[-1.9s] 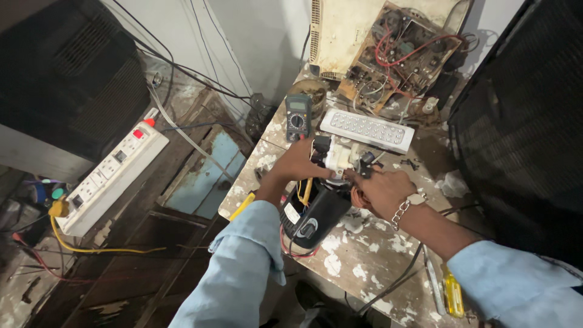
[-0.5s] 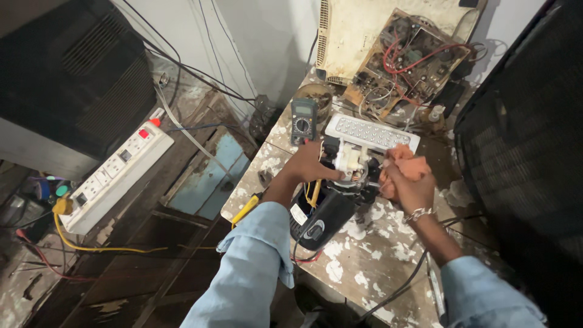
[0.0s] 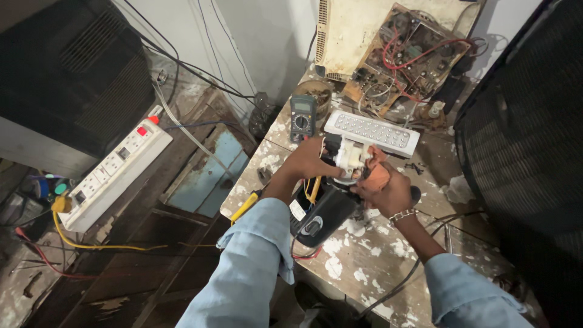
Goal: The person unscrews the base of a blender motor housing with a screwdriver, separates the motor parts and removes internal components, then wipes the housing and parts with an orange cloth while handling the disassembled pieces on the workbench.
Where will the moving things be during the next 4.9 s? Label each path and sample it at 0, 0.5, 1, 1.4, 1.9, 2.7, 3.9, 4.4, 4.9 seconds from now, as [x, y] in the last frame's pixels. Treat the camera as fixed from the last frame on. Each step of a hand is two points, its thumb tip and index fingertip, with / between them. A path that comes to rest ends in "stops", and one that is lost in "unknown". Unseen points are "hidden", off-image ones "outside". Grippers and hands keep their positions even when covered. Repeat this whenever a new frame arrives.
black motor housing with exposed motor: [333, 190] [333, 191] [343, 199] [336, 198] [329, 197] [322, 200] [314, 203] [317, 201] [328, 196]
orange cloth: [375, 175] [386, 179] [386, 195] [376, 184] [402, 159] [375, 186] [337, 182] [355, 166] [359, 186]
left hand: [339, 174]/[341, 150] [337, 177]/[336, 147] [349, 186]/[351, 157] [339, 187]/[351, 144] [335, 183]/[335, 152] [322, 188]/[328, 156] [315, 182]/[315, 153] [318, 186]/[323, 155] [335, 182]/[342, 155]
right hand: [353, 190]/[370, 169] [366, 188]/[380, 173] [374, 196]/[385, 185] [371, 187]/[376, 178] [394, 161]/[399, 152] [374, 195]/[387, 191] [342, 212]/[341, 175] [356, 177]/[352, 153] [365, 199]/[358, 177]

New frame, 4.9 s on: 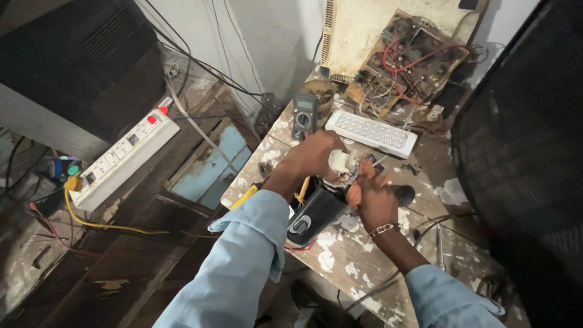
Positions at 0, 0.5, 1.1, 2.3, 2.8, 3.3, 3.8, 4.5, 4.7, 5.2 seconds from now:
orange cloth: [359, 186] [365, 191] [359, 187] [364, 194] [380, 179] [363, 184] [348, 196] [353, 197] [366, 187] [368, 166]
left hand: [335, 180]/[344, 154] [331, 176]/[338, 147] [333, 173]/[337, 139] [347, 181]/[344, 139] [351, 177]/[350, 137] [348, 168]/[339, 132] [351, 166]/[338, 132] [348, 168]/[339, 134] [345, 168]/[339, 133] [339, 179]/[347, 140]
right hand: [364, 199]/[358, 177] [361, 204]/[361, 179] [352, 198]/[363, 171] [367, 199]/[375, 187] [372, 176]/[387, 162] [365, 191]/[371, 170] [364, 207]/[350, 189] [367, 207]/[354, 190] [368, 192]/[370, 176] [354, 192]/[361, 156]

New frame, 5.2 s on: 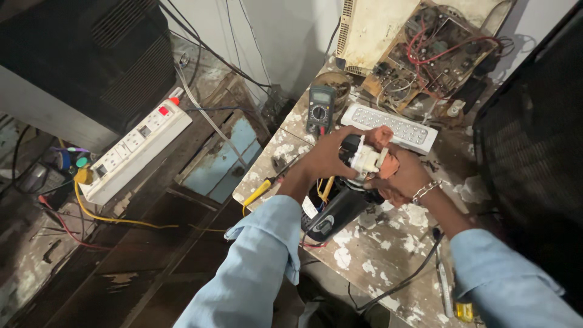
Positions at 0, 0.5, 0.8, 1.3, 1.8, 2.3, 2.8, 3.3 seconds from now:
black motor housing with exposed motor: [348, 190] [354, 195] [358, 194] [339, 193] [344, 190] [340, 190] [351, 193] [357, 202]
orange cloth: [387, 162] [402, 167] [394, 140] [415, 186] [398, 218] [404, 241] stops
left hand: [354, 174]/[363, 134] [351, 181]/[367, 143] [358, 186]/[374, 146] [333, 179]/[341, 139] [340, 179]/[346, 134] [341, 180]/[343, 135] [348, 185]/[353, 142] [357, 196]/[367, 148]
right hand: [368, 188]/[375, 151] [398, 181]/[398, 165] [384, 135]/[385, 145] [401, 171]/[409, 154] [395, 222]/[397, 204] [385, 198]/[388, 183] [384, 191]/[388, 185] [387, 204]/[388, 195]

